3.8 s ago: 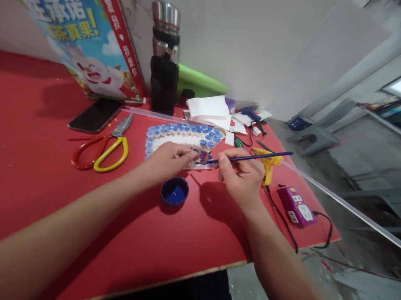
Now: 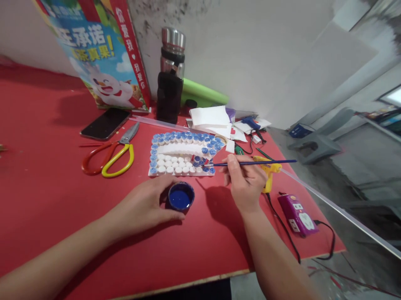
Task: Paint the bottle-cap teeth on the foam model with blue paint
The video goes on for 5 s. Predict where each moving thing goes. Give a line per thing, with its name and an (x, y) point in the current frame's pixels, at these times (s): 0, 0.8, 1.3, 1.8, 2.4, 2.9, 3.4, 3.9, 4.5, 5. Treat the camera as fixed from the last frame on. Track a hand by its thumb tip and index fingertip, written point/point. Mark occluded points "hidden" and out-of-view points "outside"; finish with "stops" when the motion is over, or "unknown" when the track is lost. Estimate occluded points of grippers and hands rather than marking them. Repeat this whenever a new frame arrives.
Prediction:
long blue paintbrush: (249, 163) (234, 165) (233, 170) (247, 161) (248, 163) (228, 180) (218, 181) (237, 172) (244, 171) (241, 166)
small jar of blue paint: (180, 197) (182, 199) (181, 197) (177, 193) stops
left hand: (185, 216)/(182, 192) (186, 217)/(187, 192) (185, 216)/(185, 191) (181, 210)/(184, 187) (180, 204)/(182, 180) (181, 203)/(185, 183) (181, 204)/(185, 181) stops
right hand: (231, 158)/(225, 165) (214, 160)/(210, 164) (209, 163)/(207, 164) (238, 154)/(229, 161) (238, 157)/(229, 167) (204, 180)/(197, 189) (197, 182)/(192, 191) (215, 172)/(207, 182) (222, 171)/(213, 180) (224, 162)/(215, 168)

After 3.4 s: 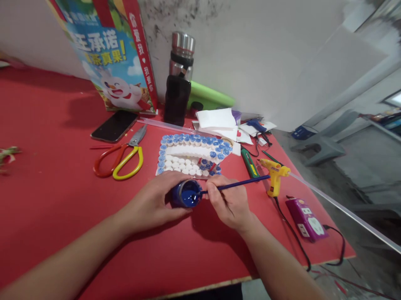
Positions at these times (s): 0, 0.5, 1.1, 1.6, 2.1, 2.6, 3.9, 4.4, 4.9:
long blue paintbrush: (232, 185) (250, 176) (258, 175) (253, 169) (245, 169) stops
right hand: (210, 185)/(205, 194) (227, 176)/(219, 185) (234, 174)/(226, 183) (235, 165)/(226, 171) (225, 167)/(218, 171) (228, 165)/(221, 170) (223, 168)/(217, 172) (225, 168)/(219, 173) (226, 166)/(220, 173)

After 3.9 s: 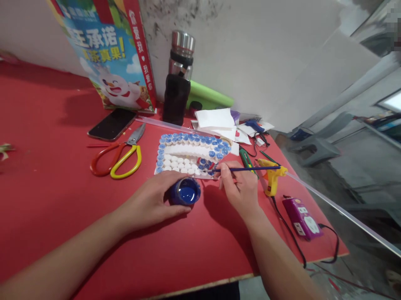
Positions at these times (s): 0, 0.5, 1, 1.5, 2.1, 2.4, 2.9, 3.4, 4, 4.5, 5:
long blue paintbrush: (243, 169) (241, 169) (242, 167) (242, 166) (247, 165) (247, 165) (241, 166) (256, 172) (233, 183) (264, 163) (245, 164)
right hand: (222, 168)/(216, 172) (224, 167)/(218, 172) (225, 165)/(219, 172) (225, 164)/(220, 172) (229, 162)/(223, 169) (227, 163)/(222, 171) (225, 165)/(219, 171) (237, 169)/(225, 177) (209, 183)/(204, 193) (243, 160)/(233, 170) (227, 162)/(222, 170)

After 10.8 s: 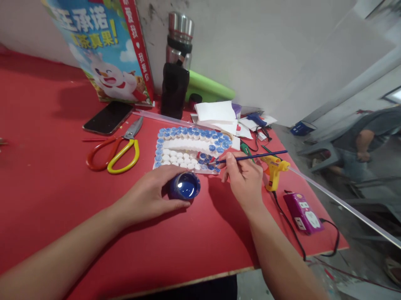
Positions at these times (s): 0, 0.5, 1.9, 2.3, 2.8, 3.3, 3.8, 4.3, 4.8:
long blue paintbrush: (247, 157) (245, 159) (239, 162) (233, 166) (231, 167) (246, 163) (261, 162) (247, 162) (245, 162)
right hand: (228, 155)/(223, 165) (226, 157)/(220, 166) (221, 159)/(218, 175) (212, 164)/(212, 184) (208, 168)/(206, 185) (225, 160)/(219, 175) (231, 156)/(228, 163) (220, 159)/(218, 165) (219, 159)/(217, 164)

